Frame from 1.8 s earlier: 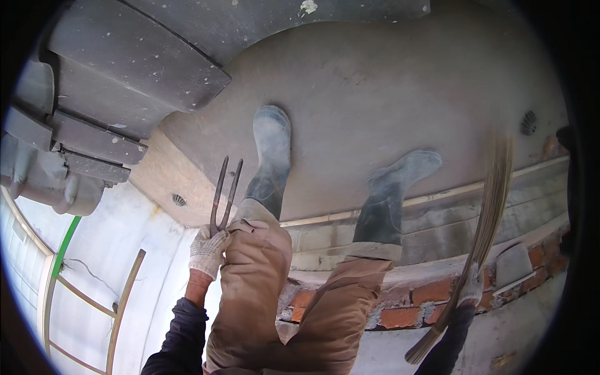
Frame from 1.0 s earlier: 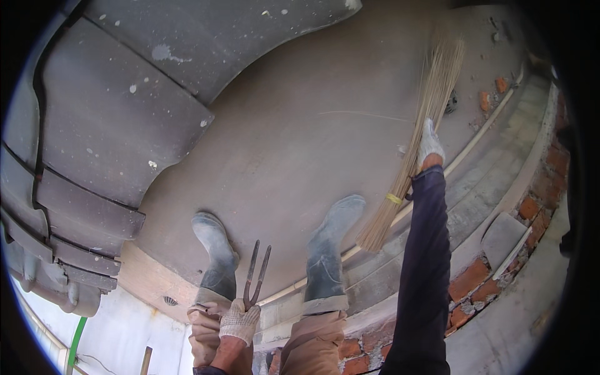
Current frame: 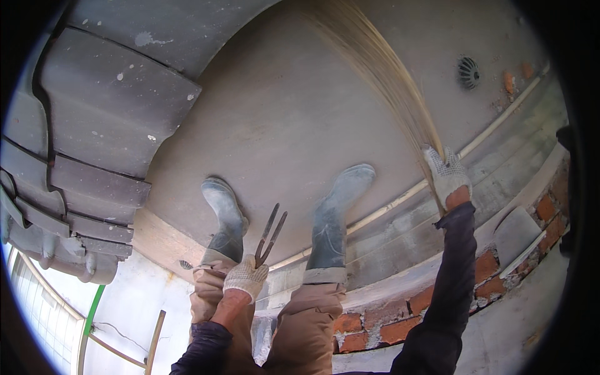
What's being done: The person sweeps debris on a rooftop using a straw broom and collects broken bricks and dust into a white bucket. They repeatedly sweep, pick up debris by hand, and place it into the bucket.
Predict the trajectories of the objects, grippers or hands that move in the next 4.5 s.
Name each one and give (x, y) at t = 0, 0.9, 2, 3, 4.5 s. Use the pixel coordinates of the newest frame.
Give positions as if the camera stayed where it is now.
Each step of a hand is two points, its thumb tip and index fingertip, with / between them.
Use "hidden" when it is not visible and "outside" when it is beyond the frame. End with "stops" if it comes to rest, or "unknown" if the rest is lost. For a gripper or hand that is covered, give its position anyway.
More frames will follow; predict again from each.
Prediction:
straw broom: (408, 108) (347, 183) (387, 265) (287, 265) (385, 310)
metal pincers: (267, 241) (242, 267) (230, 276) (195, 271) (206, 275)
left hand: (264, 268)/(257, 268) (257, 282)/(258, 276) (222, 300)/(215, 293) (190, 289)/(189, 284) (196, 291)/(197, 286)
right hand: (434, 150)/(446, 147) (363, 219)/(357, 205) (389, 282)/(405, 279) (284, 292)/(294, 287) (366, 330)/(376, 328)

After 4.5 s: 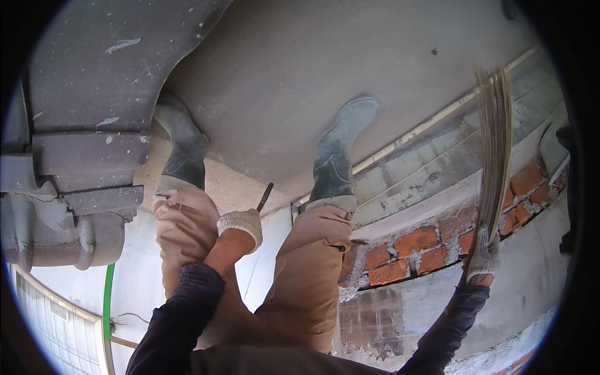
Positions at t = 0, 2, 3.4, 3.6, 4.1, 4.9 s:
straw broom: (491, 202) (300, 334) (510, 137) (511, 117) (512, 103) (535, 95)
metal pincers: (262, 202) (477, 130) (495, 57) (484, 33) (507, 33) (507, 33)
white bucket: hidden hidden (527, 114) (527, 114) (527, 114) (527, 143)
left hand: (252, 229)/(249, 222) (377, 116)/(350, 86) (424, 6)/outside (425, 1)/outside unknown
right hand: (480, 227)/(482, 227) (308, 337)/(284, 342) (517, 140)/(509, 110) (518, 132)/(504, 101) (517, 111)/(508, 88) (546, 81)/(530, 56)

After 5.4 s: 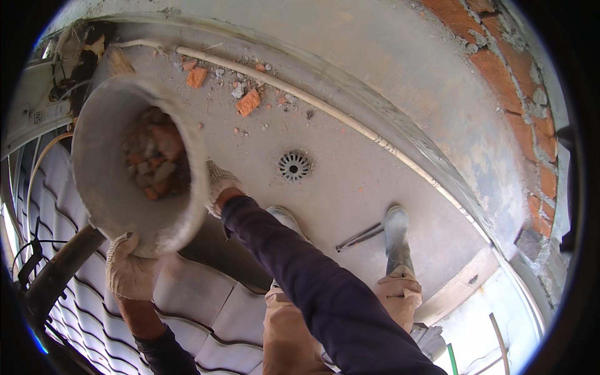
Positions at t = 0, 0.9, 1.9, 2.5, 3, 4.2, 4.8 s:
straw broom: (120, 64) (358, 172) (146, 107) (202, 111) (210, 111) (380, 169) (370, 168)
white bucket: (141, 167) (249, 202) stops
left hand: (130, 240)/(131, 222) (244, 261)/(248, 254) (290, 327)/(280, 317) stops
right hand: (191, 180)/(207, 172) (385, 153)/(349, 156) (152, 85)/(149, 103) (209, 114)/(195, 129) (205, 108)/(204, 117) (381, 181)/(351, 181) (364, 167)/(341, 167)

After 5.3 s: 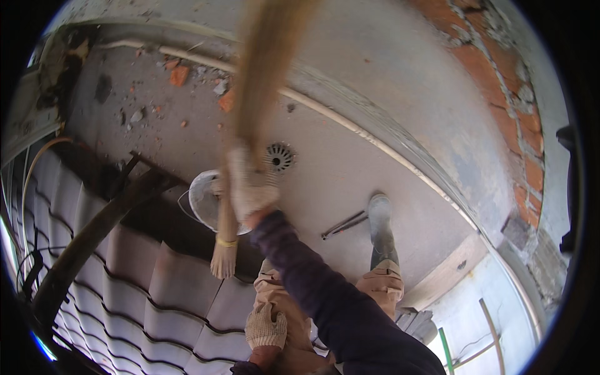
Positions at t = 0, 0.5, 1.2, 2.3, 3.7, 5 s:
straw broom: (244, 127) (212, 80) outside outside outside hidden
pale mortar chunk: (137, 116) (137, 116) (137, 116) (137, 116) (145, 91) (152, 69)
left hand: (282, 315)/(273, 307) (283, 315)/(274, 309) (274, 307)/(263, 299) (197, 253)/(192, 254) (153, 117)/(152, 119) (153, 122)/(145, 131)
right hand: (239, 150)/(230, 152) (226, 122)/(242, 100) (382, 20)/(390, 9) (393, 12)/outside outside (127, 171)/(121, 168)

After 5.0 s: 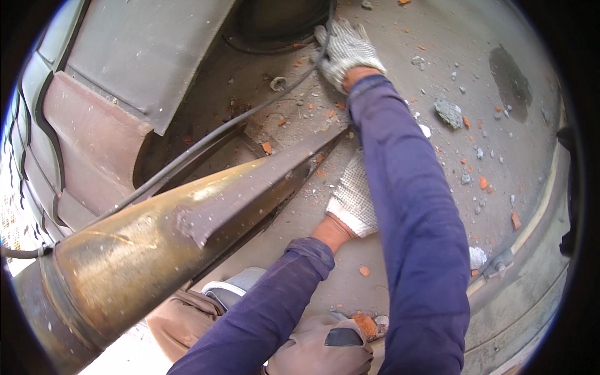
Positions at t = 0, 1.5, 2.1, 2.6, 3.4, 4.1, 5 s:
flat grey concrete fragment: (335, 52) (335, 52) (335, 52) (335, 52) (335, 52) (335, 52) (415, 272)
left hand: (402, 199)/(394, 153) (405, 204)/(400, 172) (406, 201)/(398, 163) (401, 202)/(394, 165) (399, 198)/(393, 161) (389, 186)/(393, 157) (391, 181)/(390, 147)
right hand: (316, 50)/(326, 29) (319, 132)/(316, 132) (327, 87)/(325, 64) (363, 17)/outside (415, 112)/(420, 88) (454, 184)/(459, 164) (440, 247)/(452, 239)

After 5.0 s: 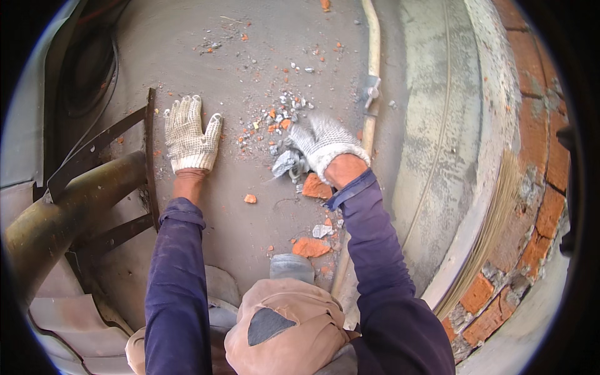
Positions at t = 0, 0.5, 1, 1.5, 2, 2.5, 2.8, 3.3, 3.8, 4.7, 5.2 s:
white bucket: (219, 300) (219, 300) (219, 300) (219, 300) (214, 285) (196, 271) (195, 259) (192, 262) (189, 261) (190, 279) (190, 279)
flat grey concrete fragment: (285, 162) (287, 166) (290, 169) (291, 172) (301, 155) (301, 155) (270, 171) hidden hidden hidden hidden
left hand: (215, 119)/(195, 98) (318, 169)/(312, 149) (235, 146)/(224, 140) (181, 314)/(163, 278) (189, 290)/(179, 279) (158, 265)/(147, 258) (147, 254)/(140, 247) (147, 252)/(140, 245) (148, 249)/(137, 243) (164, 274)/(154, 267) (218, 34)/(192, 29)
right hand: (294, 128)/(313, 118) (308, 97)/(316, 79) (293, 177)/(303, 146) (296, 169)/(310, 143) (321, 164)/(319, 149) (188, 326)/(158, 309) (263, 174)/(277, 140) (232, 188)/(251, 152) (196, 213)/(191, 197) (305, 88)/(328, 69) (305, 86)/(324, 69)

